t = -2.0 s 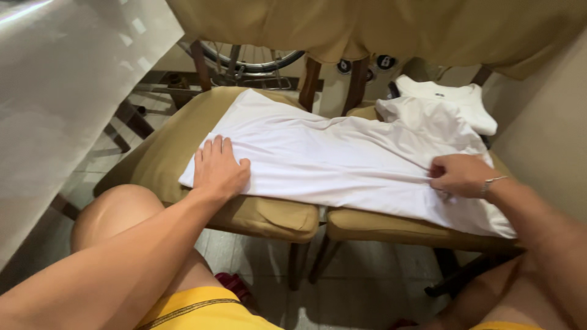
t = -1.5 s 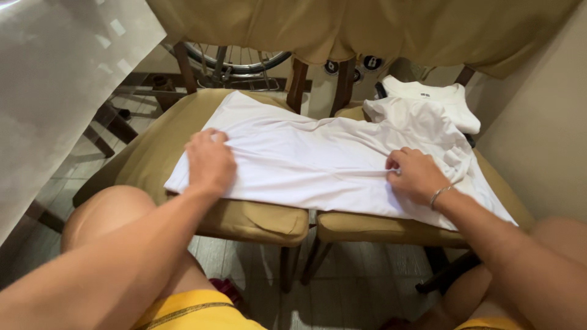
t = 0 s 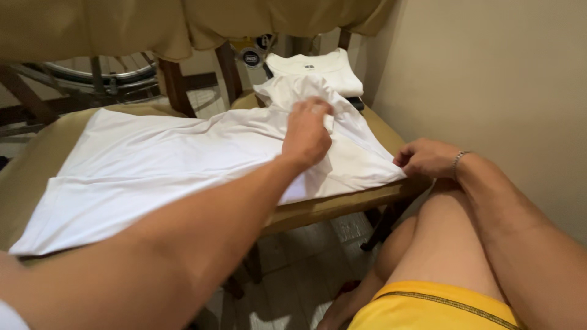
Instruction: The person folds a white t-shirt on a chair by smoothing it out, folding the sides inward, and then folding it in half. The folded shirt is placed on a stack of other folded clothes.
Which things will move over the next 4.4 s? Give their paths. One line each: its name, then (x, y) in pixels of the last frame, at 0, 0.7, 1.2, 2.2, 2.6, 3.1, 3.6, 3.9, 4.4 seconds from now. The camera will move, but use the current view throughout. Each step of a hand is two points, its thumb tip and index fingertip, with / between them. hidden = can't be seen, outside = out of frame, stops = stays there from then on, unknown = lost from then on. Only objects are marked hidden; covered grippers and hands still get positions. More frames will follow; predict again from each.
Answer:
left hand: (321, 127)/(332, 113) (283, 143)/(285, 127) (316, 135)/(318, 129) (318, 118)/(316, 124) (309, 109)/(314, 111) (306, 130)/(308, 118) (292, 143)/(292, 150) (300, 168)/(303, 147) (291, 154)/(291, 147)
right hand: (404, 175)/(394, 170) (389, 165)/(386, 156) (323, 121)/(326, 125) (350, 82)/(346, 87) (353, 81)/(348, 85) (356, 103)/(354, 105) (341, 124)/(352, 137) (348, 120)/(353, 134) (355, 134)/(365, 147)

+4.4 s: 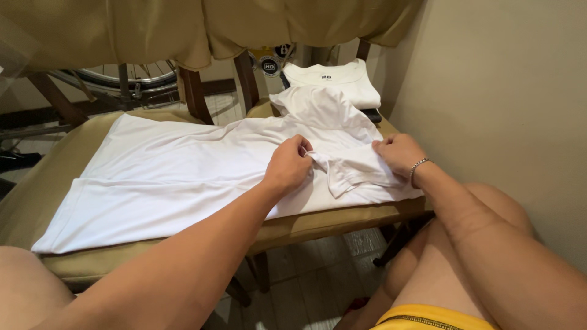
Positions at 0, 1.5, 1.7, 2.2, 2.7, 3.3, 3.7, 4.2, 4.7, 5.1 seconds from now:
left hand: (306, 160)/(307, 153) (307, 146)/(297, 143) (320, 164)/(312, 150) (308, 160)/(302, 167) (300, 163)/(298, 171) (328, 190)/(326, 188) (344, 187)/(339, 174) (354, 147)/(347, 146) (314, 162)/(307, 158) (298, 153)/(297, 146)
right hand: (372, 142)/(382, 155) (373, 146)/(389, 158) (375, 152)/(399, 163) (379, 161)/(390, 170) (368, 145)/(377, 154) (411, 166)/(411, 166) (434, 201)/(423, 188) (426, 194)/(427, 189) (369, 140)/(361, 133) (374, 131)/(369, 128)

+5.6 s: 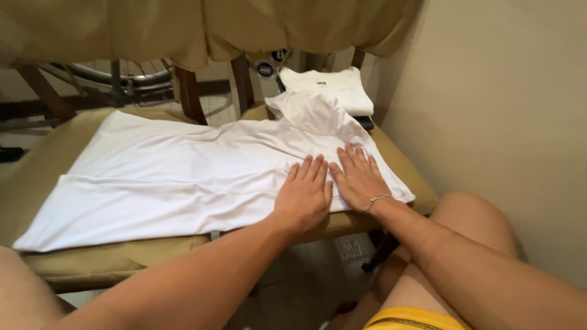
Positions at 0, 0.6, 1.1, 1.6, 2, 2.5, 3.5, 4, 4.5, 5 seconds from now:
white t-shirt: (240, 174) (234, 176) (226, 173) (234, 174) (240, 174) (245, 171) (232, 176) stops
left hand: (327, 185)/(323, 161) (339, 186)/(333, 161) (269, 166)/(268, 148) (134, 185)/(139, 181) (130, 180)/(131, 178) (94, 186)/(76, 170) (149, 181)/(155, 175) (149, 182)/(154, 180) (117, 185)/(115, 169) (58, 200)/(34, 189)
right hand: (335, 168)/(342, 149) (407, 195)/(411, 196) (313, 172)/(313, 151) (317, 162)/(317, 157) (327, 159)/(331, 157) (295, 177)/(304, 153) (249, 176)/(250, 175) (251, 176)/(256, 175) (246, 181)/(246, 167) (260, 177)/(262, 151)

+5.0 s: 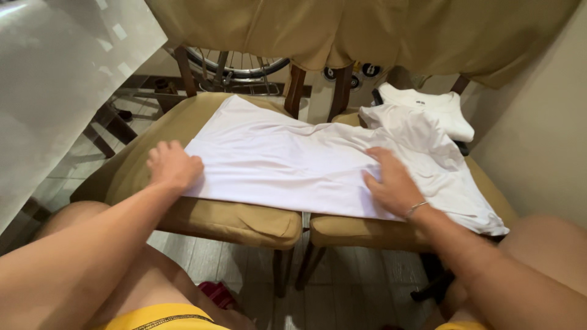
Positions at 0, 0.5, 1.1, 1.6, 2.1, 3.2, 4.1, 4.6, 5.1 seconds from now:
left hand: (195, 160)/(178, 148) (188, 150)/(179, 158) (194, 164)/(189, 153) (217, 156)/(215, 154) (299, 196)/(296, 173) (231, 168)/(213, 151) (385, 200)/(384, 179) (426, 198)/(425, 180) (440, 205)/(431, 181)
right hand: (364, 176)/(367, 154) (422, 208)/(416, 200) (399, 201)/(400, 178) (345, 204)/(354, 176) (323, 205)/(332, 178) (335, 191)/(345, 167) (394, 186)/(407, 166) (492, 186)/(490, 175) (513, 235)/(512, 231)

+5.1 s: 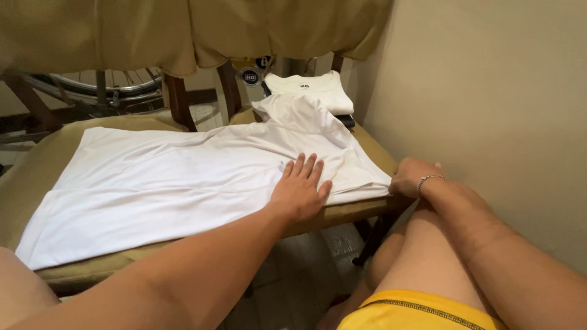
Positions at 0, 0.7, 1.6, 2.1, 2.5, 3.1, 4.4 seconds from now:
white t-shirt: (229, 174) (227, 178) (225, 172) (220, 178) (220, 182) (216, 183) (218, 175)
left hand: (327, 184)/(318, 161) (308, 179)/(302, 160) (173, 159)/(172, 151) (128, 141)/(138, 125) (109, 134)/(111, 130) (79, 132)/(76, 130) (122, 156)/(109, 142)
right hand: (393, 192)/(393, 188) (326, 165)/(339, 147) (277, 167)/(283, 155) (240, 121)/(239, 116) (249, 124)/(250, 114) (233, 130)/(237, 128) (231, 158)/(230, 141)

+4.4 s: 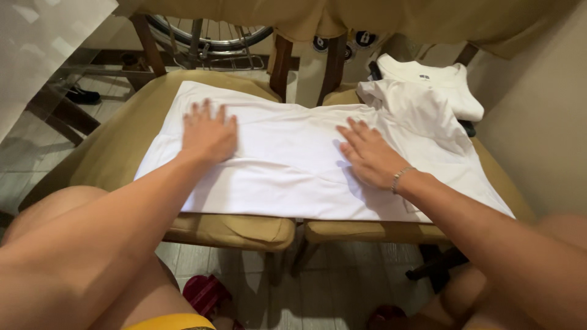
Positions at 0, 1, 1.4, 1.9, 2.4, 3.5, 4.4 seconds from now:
white t-shirt: (321, 160) (328, 164) (324, 167) (325, 170) (327, 169) (320, 163) (328, 186)
left hand: (234, 119)/(221, 102) (208, 159)/(194, 136) (209, 161)/(209, 157) (200, 156)/(192, 138) (210, 159)/(205, 137) (207, 96)/(201, 90) (157, 153)/(165, 147)
right hand: (344, 146)/(342, 127) (363, 186)/(369, 158) (332, 206)/(333, 174) (336, 204)/(341, 171) (351, 198)/(354, 168) (387, 121)/(374, 109) (461, 199)/(476, 180)

